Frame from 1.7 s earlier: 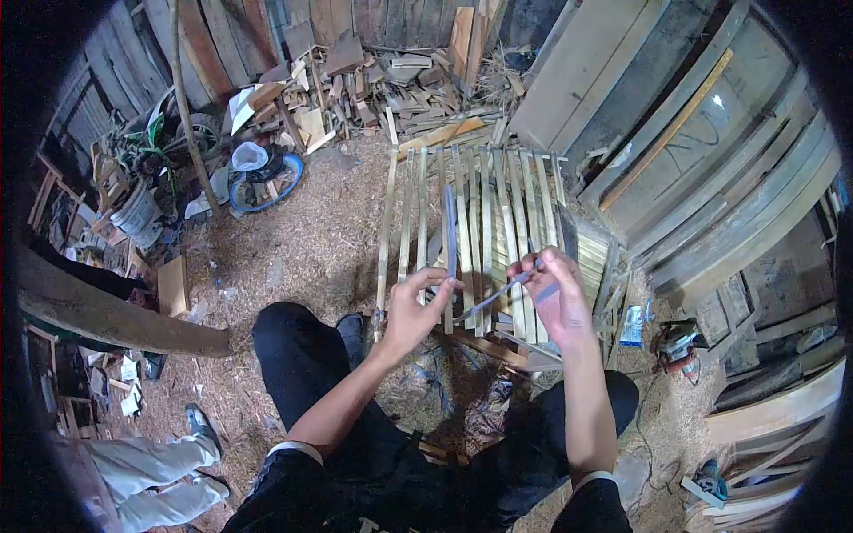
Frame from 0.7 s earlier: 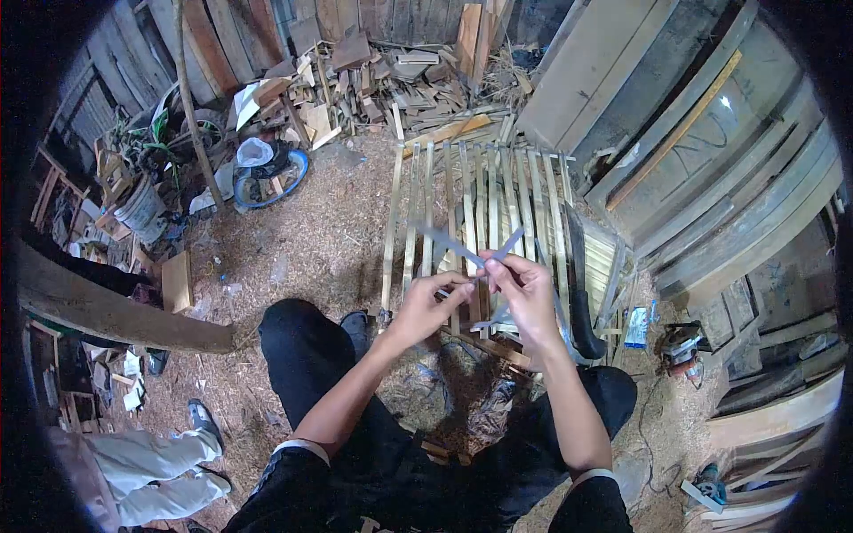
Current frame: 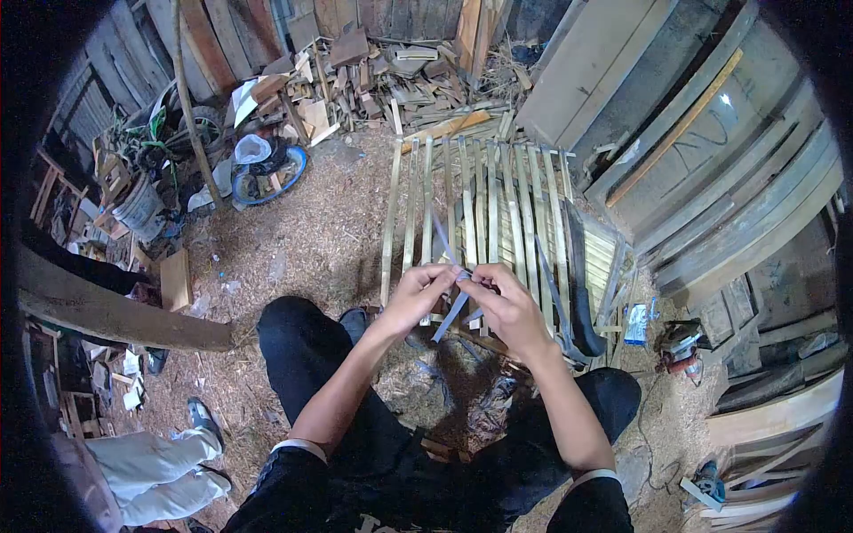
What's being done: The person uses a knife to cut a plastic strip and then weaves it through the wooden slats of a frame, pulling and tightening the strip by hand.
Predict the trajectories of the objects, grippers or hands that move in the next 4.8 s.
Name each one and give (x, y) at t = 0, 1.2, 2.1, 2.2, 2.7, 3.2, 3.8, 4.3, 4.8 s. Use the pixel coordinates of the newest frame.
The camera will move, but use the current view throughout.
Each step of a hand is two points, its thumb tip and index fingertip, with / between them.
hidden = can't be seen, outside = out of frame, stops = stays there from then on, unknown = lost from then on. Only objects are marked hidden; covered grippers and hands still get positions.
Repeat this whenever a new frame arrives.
thin blue-grey plastic strip: (461, 276) (453, 320) (447, 326) (446, 325) (445, 320) stops
left hand: (452, 269)/(452, 288) (439, 314)/(442, 268) (439, 322)/(440, 312) (441, 317)/(438, 312) (436, 314)/(436, 310) (423, 314)/(433, 310) (432, 309)/(431, 303) (437, 330)/(436, 311) (439, 326)/(439, 313)
right hand: (480, 300)/(464, 283) (479, 344)/(479, 321) (466, 339)/(458, 322) (465, 338)/(458, 325) (458, 338)/(458, 327) (456, 334)/(458, 332) (462, 356)/(465, 352) (459, 346)/(465, 336) (446, 339)/(455, 316)

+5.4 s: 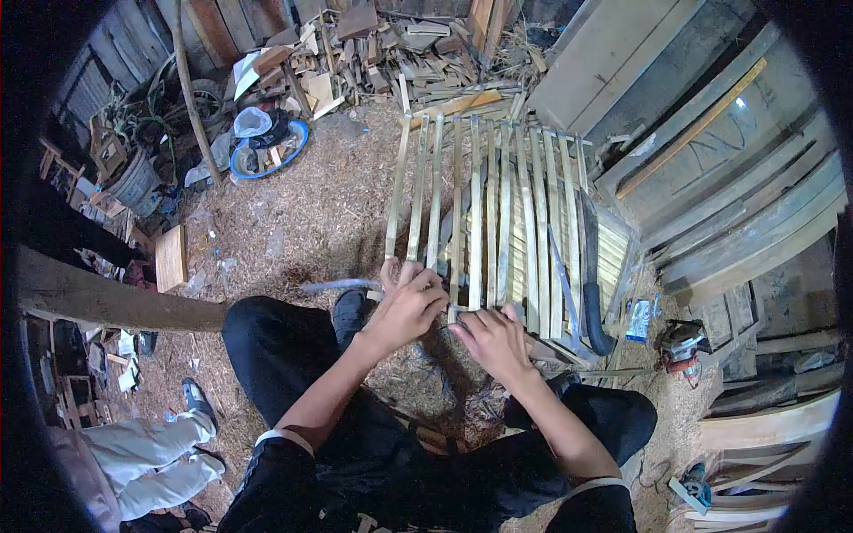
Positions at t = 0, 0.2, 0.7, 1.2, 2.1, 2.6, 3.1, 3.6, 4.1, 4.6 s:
thin blue-grey plastic strip: (448, 309) (450, 309) (448, 304) (448, 303) (424, 277) (437, 268) (439, 255) (440, 256) (436, 251) (439, 263)
left hand: (442, 303)/(442, 299) (443, 304)/(442, 301) (450, 300)/(435, 299) (450, 295)/(429, 301) (436, 313)/(441, 299) (433, 321)/(437, 303) (428, 311)/(437, 301) (431, 314)/(442, 299) (429, 319)/(442, 301) (430, 328)/(431, 305)
right hand: (456, 326)/(465, 315) (463, 323)/(467, 314) (471, 330)/(465, 322) (480, 337)/(465, 322) (469, 339)/(464, 326) (472, 341)/(463, 327) (473, 342)/(466, 327) (471, 341)/(466, 325) (466, 344)/(466, 324) (462, 336)/(465, 320)

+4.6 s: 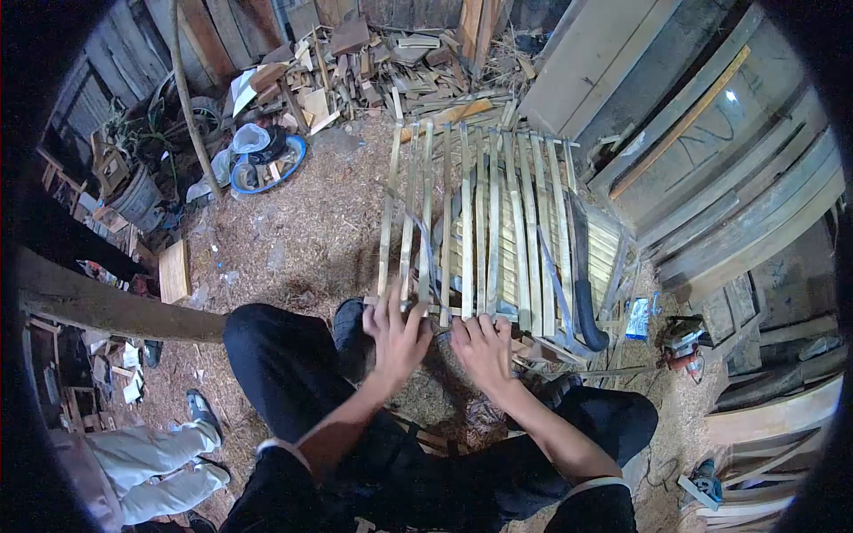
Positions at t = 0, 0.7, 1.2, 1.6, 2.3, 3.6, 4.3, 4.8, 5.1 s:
thin blue-grey plastic strip: (432, 266) (431, 271) (435, 269) (437, 280) (436, 338) (440, 330) (439, 331) (443, 321) (442, 317)
left hand: (425, 330)/(425, 307) (429, 344)/(426, 310) (439, 341)/(434, 314) (438, 334)/(434, 322) (456, 398)/(466, 385) (442, 344)/(446, 331) (425, 326)/(432, 289) (438, 327)/(437, 300) (429, 315)/(428, 304)
right hand: (457, 337)/(459, 321) (455, 328)/(445, 296) (446, 326)/(438, 301) (456, 327)/(450, 305) (455, 335)/(455, 322) stops

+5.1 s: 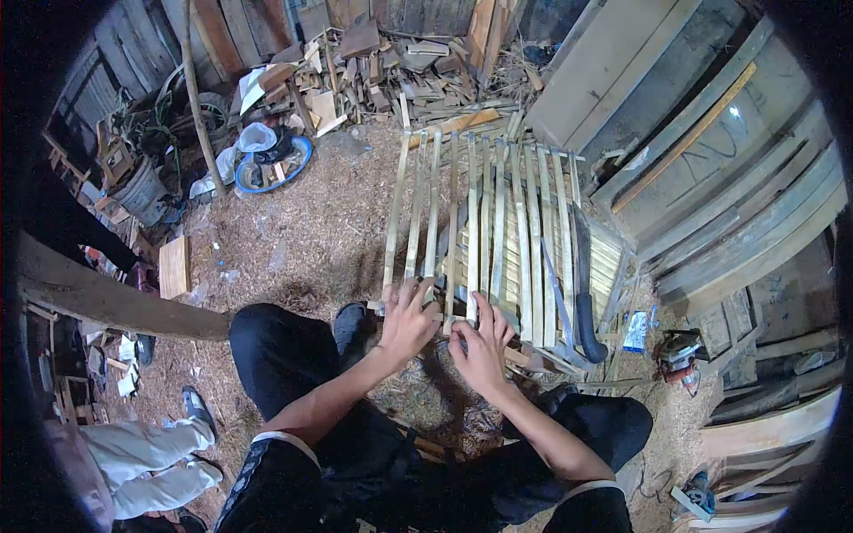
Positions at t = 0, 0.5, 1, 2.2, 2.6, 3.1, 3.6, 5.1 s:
thin blue-grey plastic strip: (445, 325) (447, 324) (445, 300) (451, 301) (447, 313) (445, 308) (445, 318) (452, 312)
left hand: (432, 323)/(432, 312) (434, 328)/(438, 310) (444, 310)/(439, 302) (440, 301)/(439, 295) (439, 284)/(447, 288) (436, 279)/(444, 281) (423, 274)/(419, 283) (437, 286)/(438, 281)
right hand: (455, 340)/(458, 334) (454, 338)/(460, 333) (455, 339)/(464, 331) (464, 335)/(472, 331) (488, 302)/(482, 311) (492, 301)/(490, 310) (484, 322)/(485, 325) (491, 272)/(490, 254)

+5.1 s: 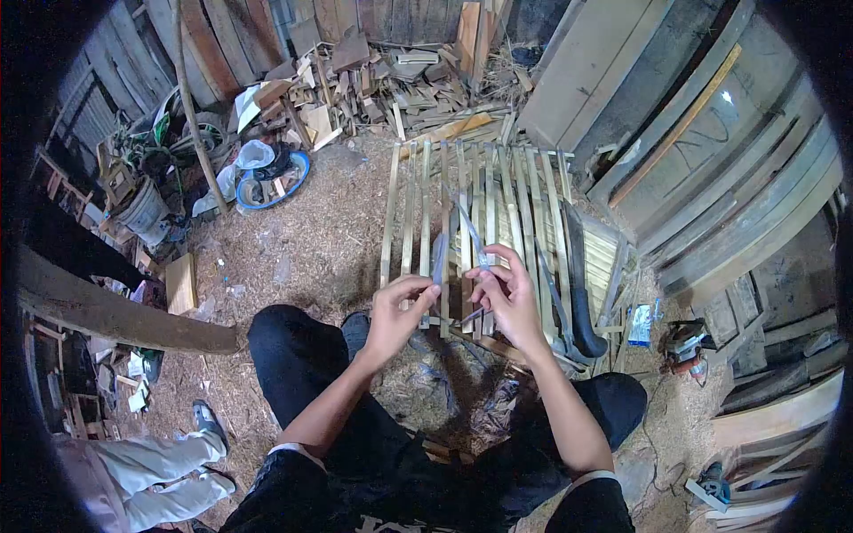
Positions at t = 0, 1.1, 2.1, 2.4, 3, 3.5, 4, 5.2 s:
thin blue-grey plastic strip: (446, 313) (454, 284) (430, 321) (436, 337) (425, 327) (435, 329) (437, 324) (444, 321)
left hand: (432, 289)/(433, 284) (455, 295)/(462, 292) (417, 321)/(369, 313) (412, 332)/(376, 336) (410, 329)/(396, 323) (428, 345)/(425, 336) (433, 335)/(430, 326) (446, 338)/(434, 329)
right hand: (482, 271)/(481, 254) (472, 273)/(466, 267) (468, 296)/(492, 241) (459, 294)/(488, 241) (445, 337)/(446, 329) (441, 334)/(439, 328) (439, 329)/(438, 320) (436, 274)/(441, 260)

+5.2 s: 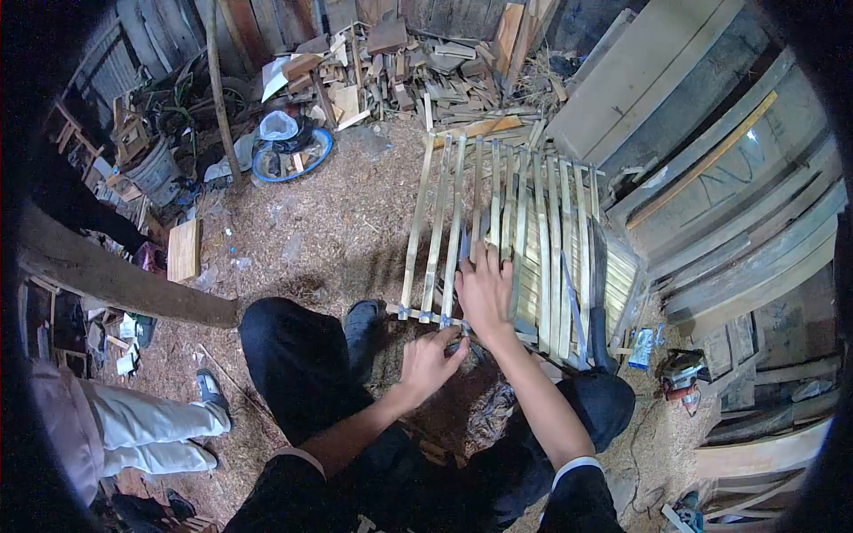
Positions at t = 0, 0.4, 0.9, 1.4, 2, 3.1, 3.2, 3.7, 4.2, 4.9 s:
left hand: (465, 342)/(454, 331) (467, 341)/(457, 328) (467, 338)/(459, 328) (459, 340)/(461, 329) (458, 331)/(463, 330) (472, 328)/(471, 328) (472, 329)/(470, 326) (472, 328)/(476, 330) (472, 333)/(476, 335) (474, 344)/(476, 343)
right hand: (462, 275)/(468, 262) (463, 264)/(464, 262) (494, 313)/(494, 309) (480, 315)/(479, 312) (480, 327)/(479, 309) (480, 307)/(483, 312) (483, 306)/(482, 315) (504, 298)/(497, 306) (491, 310)/(491, 311) (484, 309)/(489, 307)

